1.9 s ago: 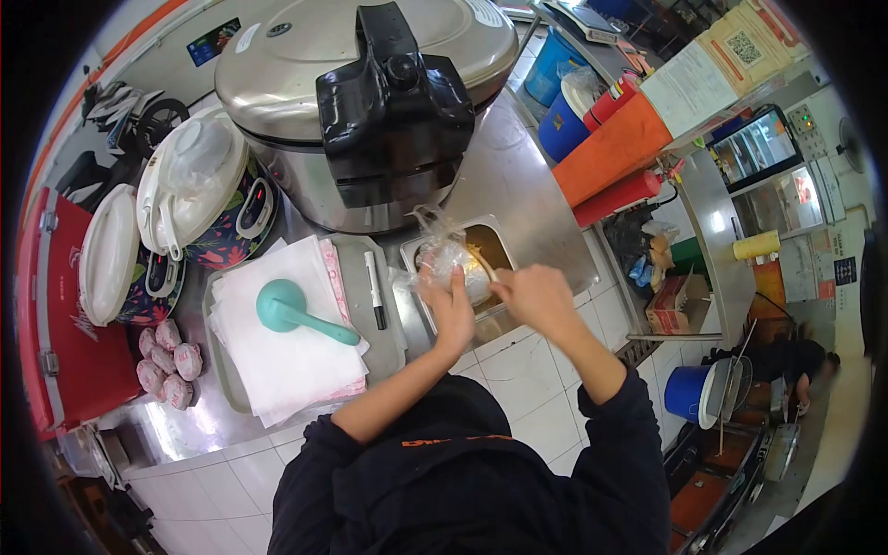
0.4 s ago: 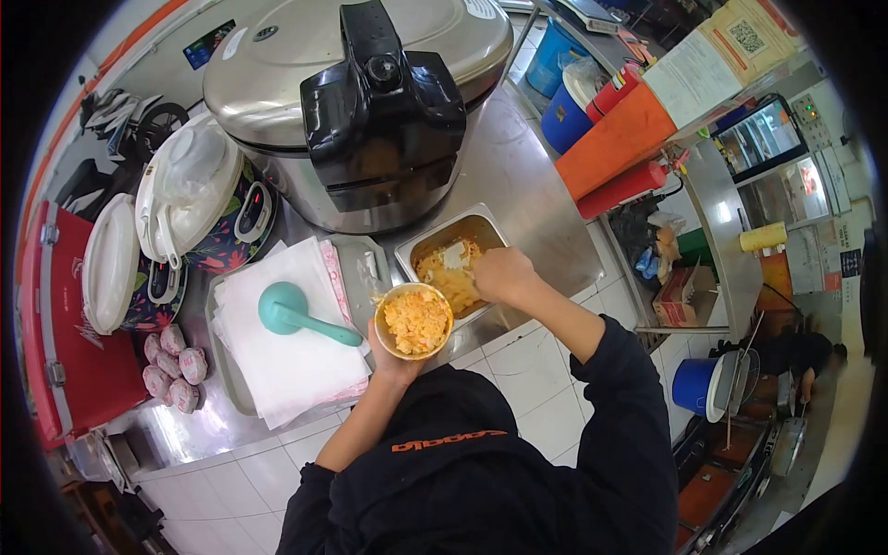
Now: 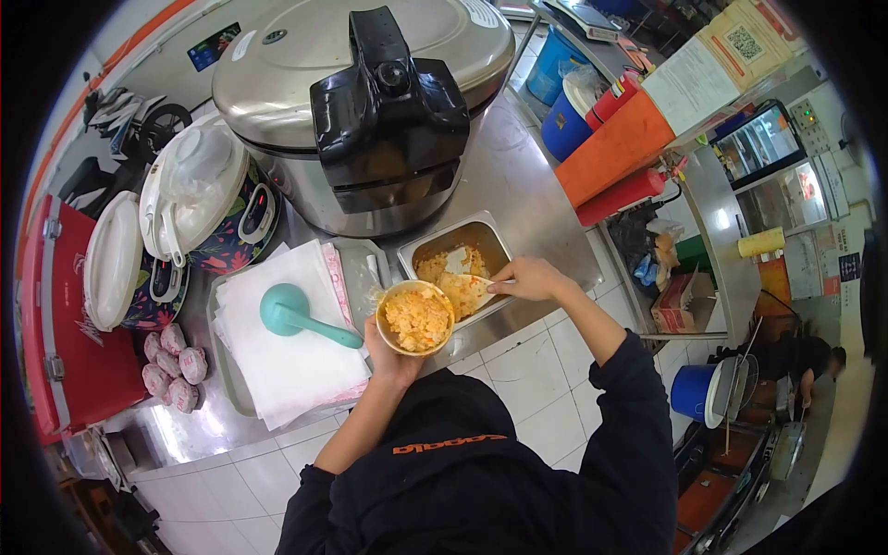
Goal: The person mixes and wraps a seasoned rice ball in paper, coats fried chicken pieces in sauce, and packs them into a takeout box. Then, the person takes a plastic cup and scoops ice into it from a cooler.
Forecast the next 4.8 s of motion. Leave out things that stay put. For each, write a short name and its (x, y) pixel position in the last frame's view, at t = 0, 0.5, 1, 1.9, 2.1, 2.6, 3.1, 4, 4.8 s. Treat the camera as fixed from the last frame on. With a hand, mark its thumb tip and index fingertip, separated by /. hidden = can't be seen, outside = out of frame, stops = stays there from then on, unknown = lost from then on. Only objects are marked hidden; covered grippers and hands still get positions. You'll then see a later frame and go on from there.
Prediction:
small yellow plastic bowl: (415, 318) (446, 277) (442, 277) (411, 280) (359, 301) (225, 389) (235, 355) (217, 390) (215, 403)
white rice paddle: (469, 287) (475, 273) (498, 259) (478, 276) (476, 267) (453, 282) stops
teal plastic rice scoop: (294, 314) (294, 314) (294, 314) (294, 314) (294, 314) (292, 307) (332, 308) (359, 291) (359, 291)
seasoned rice ball: (415, 319) (430, 296) (445, 273) (425, 275) (393, 289) (274, 371) (308, 340) stops
left hand: (378, 307)/(411, 288) (437, 266)/(435, 257) (400, 266)/(432, 252) (376, 271)/(403, 255) (336, 291)/(366, 268) (224, 384)/(235, 361) (267, 344)/(254, 328) (219, 388)/(228, 363) (219, 387)/(224, 367)
right hand: (493, 292)/(499, 288) (495, 311)/(493, 292) (528, 288)/(532, 293) (501, 296)/(502, 324) (499, 275)/(517, 288) (307, 331)/(311, 312) (344, 345)/(354, 333) (253, 260)/(243, 257) (305, 254)/(305, 249)

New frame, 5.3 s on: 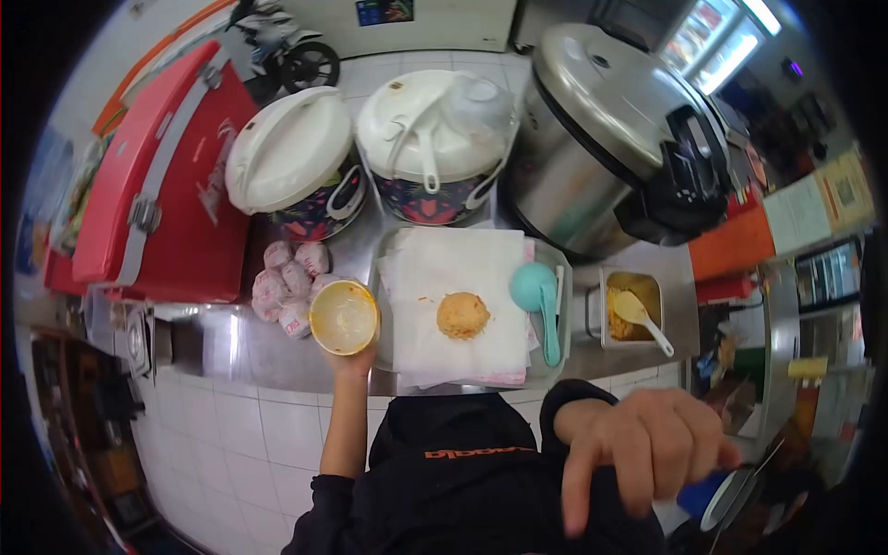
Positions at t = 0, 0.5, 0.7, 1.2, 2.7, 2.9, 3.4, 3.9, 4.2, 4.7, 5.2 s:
small yellow plastic bowl: (344, 318) (398, 325) (401, 277) stops
white wrapping paper sheet: (459, 305) (459, 305) (459, 305) (459, 305) (457, 300) (458, 301) (461, 303) (461, 301) (459, 300) (449, 328) (467, 338)
left hand: (317, 317)/(341, 293) (361, 313)/(361, 302) (344, 311)/(326, 294) (434, 380)/(435, 371) (461, 357)/(455, 357) (441, 362)/(440, 357) (408, 349)/(409, 350) (447, 353)/(448, 341) (470, 356)/(471, 327) (409, 294)/(414, 271) (464, 356)/(468, 328)
right hand: (749, 444)/(688, 482) (751, 487)/(700, 505) (726, 503)/(678, 521) (543, 313)/(556, 307) (495, 348)/(502, 344) (501, 348)/(503, 344) (519, 340)/(523, 343) (493, 294)/(494, 280) (477, 272)/(475, 257) (486, 323)/(486, 323) (490, 350)/(494, 351)

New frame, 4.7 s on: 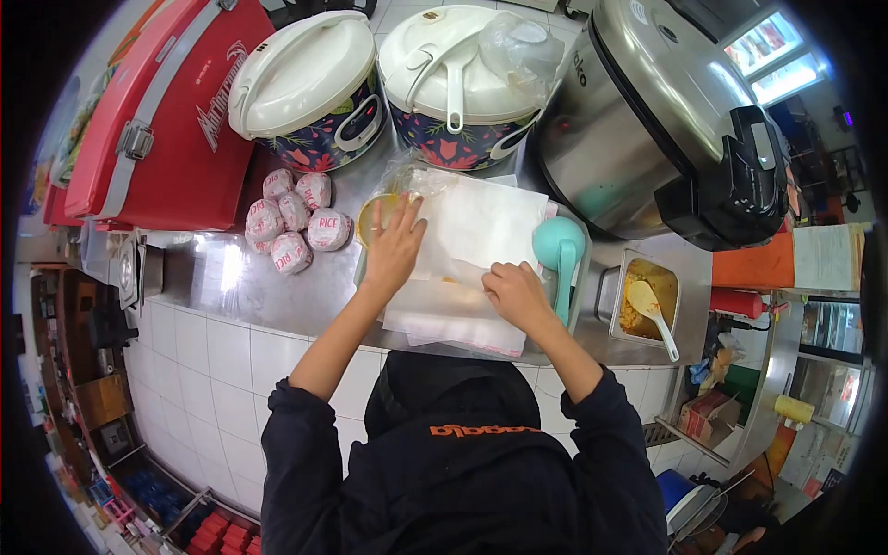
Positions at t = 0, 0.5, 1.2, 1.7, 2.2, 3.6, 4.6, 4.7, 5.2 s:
small yellow plastic bowl: (379, 218) (379, 218) (379, 218) (379, 218) (379, 218) (379, 218) (715, 320) (174, 277) (174, 277)
seasoned rice ball: (450, 286) (462, 288) (474, 291) (471, 296) (482, 280) (421, 292) (650, 337) (673, 338) (546, 402)
white wrapping paper sheet: (451, 284) (472, 299) (470, 289) (468, 293) (476, 277) (412, 288) (595, 317) (628, 322) (545, 371)
steel pan of seasoned rice: (647, 298) (647, 298) (647, 298) (647, 298) (647, 298) (647, 298) (647, 298) (644, 299) (613, 317)
left hand: (412, 241)/(421, 217) (462, 319)/(470, 289) (436, 297)/(438, 289) (439, 295)/(437, 292) (449, 287)/(441, 278) (407, 284)/(409, 277) (552, 315)/(557, 291) (595, 327)/(598, 304) (542, 375)/(556, 333)
right hand: (492, 288)/(492, 288) (491, 318)/(495, 320) (507, 302)/(501, 295) (496, 295)/(500, 291) (495, 294)/(498, 282) (454, 240)/(460, 232) (701, 317)/(708, 320) (693, 316)/(692, 321) (659, 342)/(662, 336)

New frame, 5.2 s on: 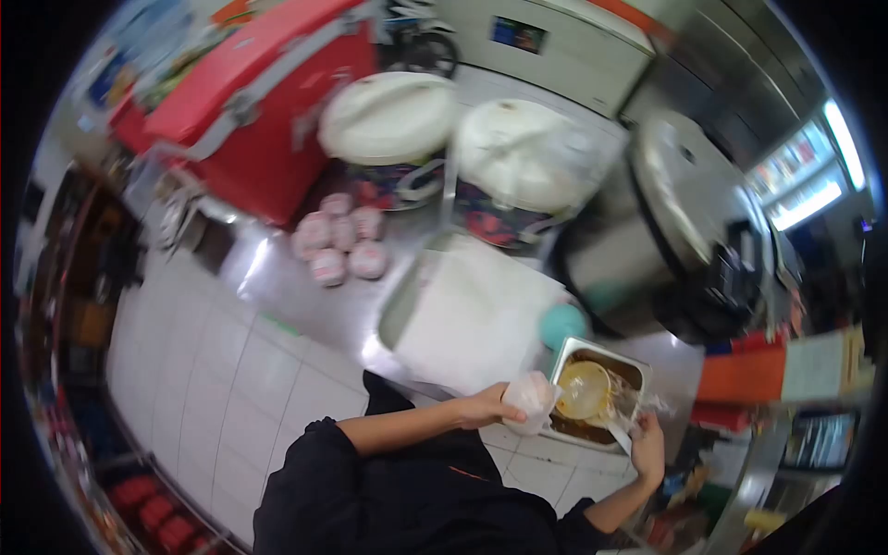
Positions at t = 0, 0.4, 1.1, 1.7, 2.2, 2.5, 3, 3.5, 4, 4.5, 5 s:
teal plastic rice scoop: (562, 326) (562, 326) (560, 331) (467, 310) (467, 310) (467, 310) (467, 310) hidden hidden hidden hidden
seasoned rice ball: (529, 400) (218, 337) (191, 280) (160, 299) (153, 259) (151, 251) (161, 257) (129, 352) (128, 469) (116, 483) (105, 511)
white wrapping paper sheet: (529, 400) (218, 337) (191, 280) (160, 299) (153, 259) (151, 251) (161, 257) (129, 352) (128, 469) (116, 483) (105, 511)
steel pan of seasoned rice: (595, 395) (285, 295) (217, 247) (217, 247) (217, 247) (217, 247) (217, 247) (217, 247) hidden hidden hidden
steel pan lid: hidden (171, 215) (171, 215) (171, 215) (153, 216) (157, 221) (201, 235) (141, 270) hidden hidden hidden
left hand: (523, 420)/(542, 393) (218, 351)/(227, 326) (181, 281)/(195, 271) (152, 301)/(162, 292) (145, 265)/(159, 252) (148, 254)/(156, 244) (158, 259)/(167, 251) (128, 355)/(133, 347) (115, 480)/(114, 475) unknown
right hand: (632, 423)/(636, 420) (294, 278)/(313, 272) (548, 363)/(570, 365) (247, 230)/(245, 219) (160, 220)/(158, 217) (165, 217)/(168, 215) (223, 229)/(229, 231) (139, 308)/(142, 301) (142, 465)/(146, 461) (113, 486)/(114, 479) (102, 512)/(103, 508)

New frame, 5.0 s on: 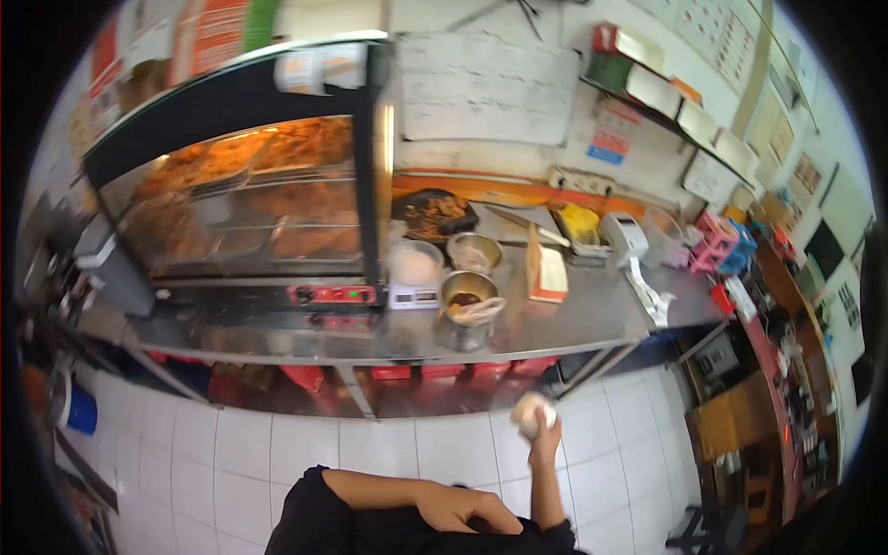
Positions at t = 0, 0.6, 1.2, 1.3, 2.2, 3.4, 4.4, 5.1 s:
food warmer sliding glass door: (173, 222) hidden hidden hidden hidden (160, 207) (160, 217) (193, 226)
left hand: (487, 553)/(487, 547) (558, 237)/(564, 253) (417, 224)/(416, 225) (407, 226)/(405, 226) (448, 256)/(445, 254) (208, 247)/(205, 244) (141, 246)/(142, 239) (164, 236)/(166, 235)
right hand: (540, 409)/(545, 407) (537, 276)/(545, 283) (497, 203)/(481, 194) (474, 227)/(456, 213) (450, 271)/(445, 259) (358, 244)/(345, 226) (275, 243)/(279, 240) (250, 238)/(256, 239)

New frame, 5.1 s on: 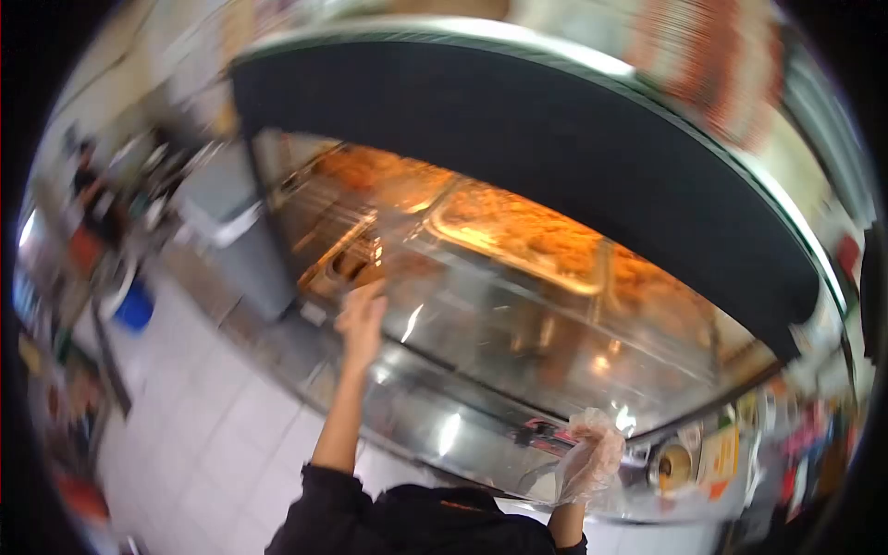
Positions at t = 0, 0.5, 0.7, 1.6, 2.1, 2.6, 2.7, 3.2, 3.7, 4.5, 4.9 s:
food warmer sliding glass door: (451, 312) (485, 362) (485, 362) (485, 362) (485, 362) (485, 362) (485, 362) (576, 318) (614, 335) (574, 370) (574, 370)
fried chicken piece: hidden hidden hidden (346, 208) (336, 316) (502, 441) (587, 462) (715, 460) (700, 463) (737, 449) (741, 446)
left hand: (380, 299)/(376, 287) (161, 464)/(227, 504) (179, 446)/(238, 494) (214, 481)/(253, 507) (412, 529)/(418, 528) (446, 493)/(433, 499) (495, 416)/(491, 407) (592, 362)/(562, 330) (641, 412)/(635, 402) (691, 414)/(672, 394) (691, 441)/(682, 424)
right hand: (604, 432)/(595, 421) (352, 337)/(357, 321) (380, 314)/(403, 298) (368, 233)/(370, 216) (344, 343)/(344, 298) (533, 450)/(509, 417) (608, 475)/(591, 439) (714, 469)/(725, 451) (701, 471)/(699, 458) (741, 458)/(744, 440) (746, 457)/(745, 442)

